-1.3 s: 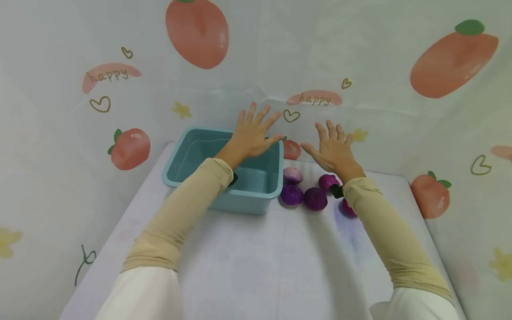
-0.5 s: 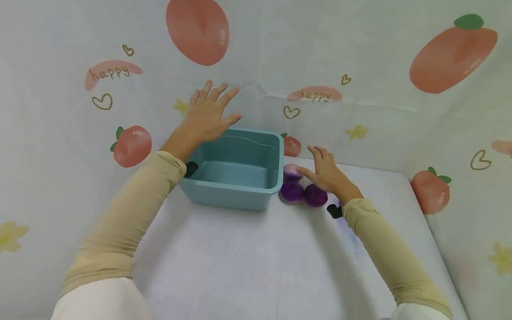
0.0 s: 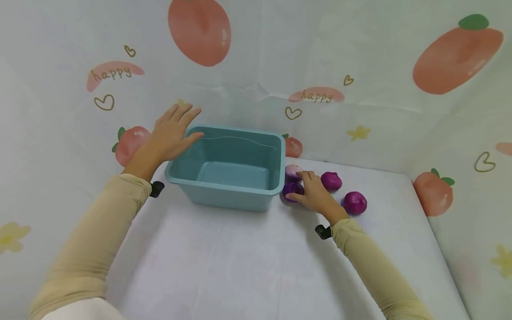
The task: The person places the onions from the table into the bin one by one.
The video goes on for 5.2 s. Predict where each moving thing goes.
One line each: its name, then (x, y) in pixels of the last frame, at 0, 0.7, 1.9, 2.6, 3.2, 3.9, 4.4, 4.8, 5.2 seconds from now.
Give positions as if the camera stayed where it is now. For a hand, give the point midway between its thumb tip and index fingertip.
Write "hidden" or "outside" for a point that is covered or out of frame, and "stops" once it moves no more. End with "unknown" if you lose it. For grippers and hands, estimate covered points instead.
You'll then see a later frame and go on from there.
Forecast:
dark purple onion: (290, 192) (290, 191) (304, 162) (246, 138) (212, 147) (206, 157) (208, 163) (209, 171) (212, 172)
left hand: (197, 120) (186, 144) (181, 148) stops
right hand: (291, 185) (287, 192) (301, 161) (242, 137) (207, 148) (202, 158) (204, 162) (203, 162) (203, 152)

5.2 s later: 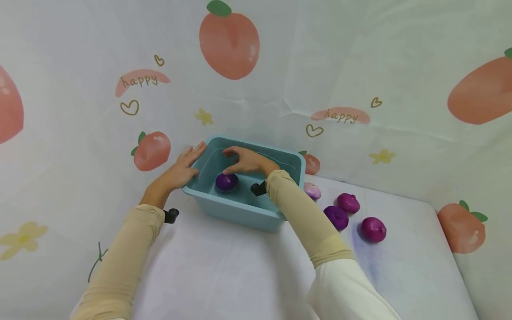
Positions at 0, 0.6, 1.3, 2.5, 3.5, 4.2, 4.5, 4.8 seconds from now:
pale pink onion: (312, 191) (312, 191) (312, 191) (312, 190) (325, 164) (289, 141) (267, 142) (242, 150)
right hand: (221, 162) (257, 146) (314, 167) (307, 188) (323, 160) (286, 137) (263, 140) (239, 149)

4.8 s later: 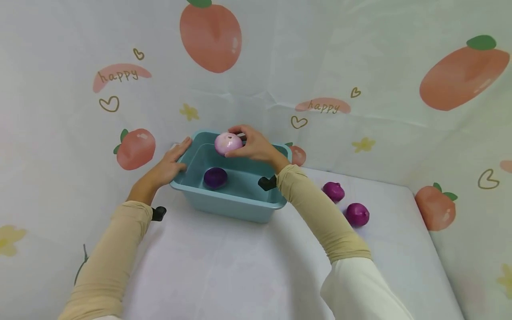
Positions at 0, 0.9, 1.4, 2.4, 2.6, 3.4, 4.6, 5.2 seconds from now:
pale pink onion: (228, 144) (210, 170) (206, 171) (206, 188) stops
right hand: (224, 143) (206, 168) (202, 169) (201, 170) (203, 164) (278, 146) (323, 201) (322, 204)

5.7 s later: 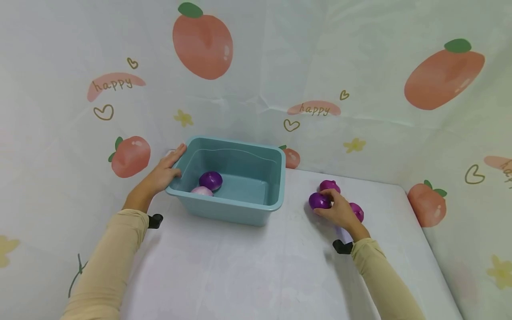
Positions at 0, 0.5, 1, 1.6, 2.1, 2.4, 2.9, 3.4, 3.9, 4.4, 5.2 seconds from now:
dark purple onion: (320, 203) (322, 178) (300, 147) (244, 129) (217, 150) (216, 157) (228, 173) (230, 185) stops
right hand: (317, 203) (319, 175) (298, 144) (238, 125) (210, 148) (210, 155) (222, 170) (223, 173) (217, 163) (253, 149) (328, 171)

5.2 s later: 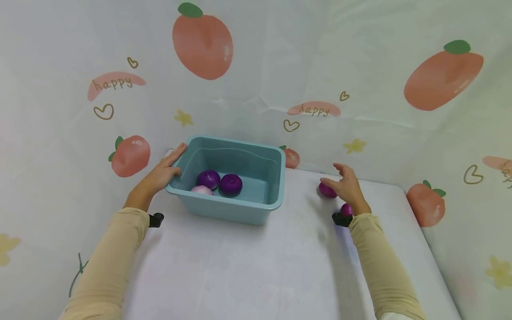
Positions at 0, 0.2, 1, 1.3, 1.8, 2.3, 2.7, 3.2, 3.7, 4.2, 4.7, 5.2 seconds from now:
magenta onion with pointed tip: (328, 189) (328, 189) (322, 189) (320, 187) (314, 162) (282, 134) (242, 140) (219, 158) (216, 167) (221, 186) (239, 200) (239, 200)
right hand: (328, 171) (330, 177) (320, 190) (318, 186) (311, 157) (281, 126) (241, 130) (218, 149) (213, 164) (215, 182) (215, 184) (214, 178)

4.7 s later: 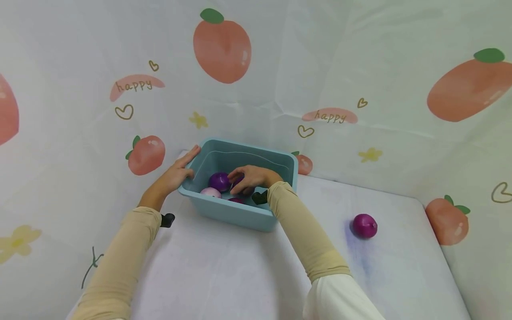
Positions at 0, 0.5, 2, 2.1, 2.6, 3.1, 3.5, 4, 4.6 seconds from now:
round magenta onion: (365, 226) (365, 226) (365, 226) (365, 226) (365, 226) (367, 228) (363, 212) (353, 177) (298, 149)
right hand: (226, 186) (225, 181) (363, 203) (366, 209) (364, 218) (363, 219) (361, 201) (349, 164) (294, 138)

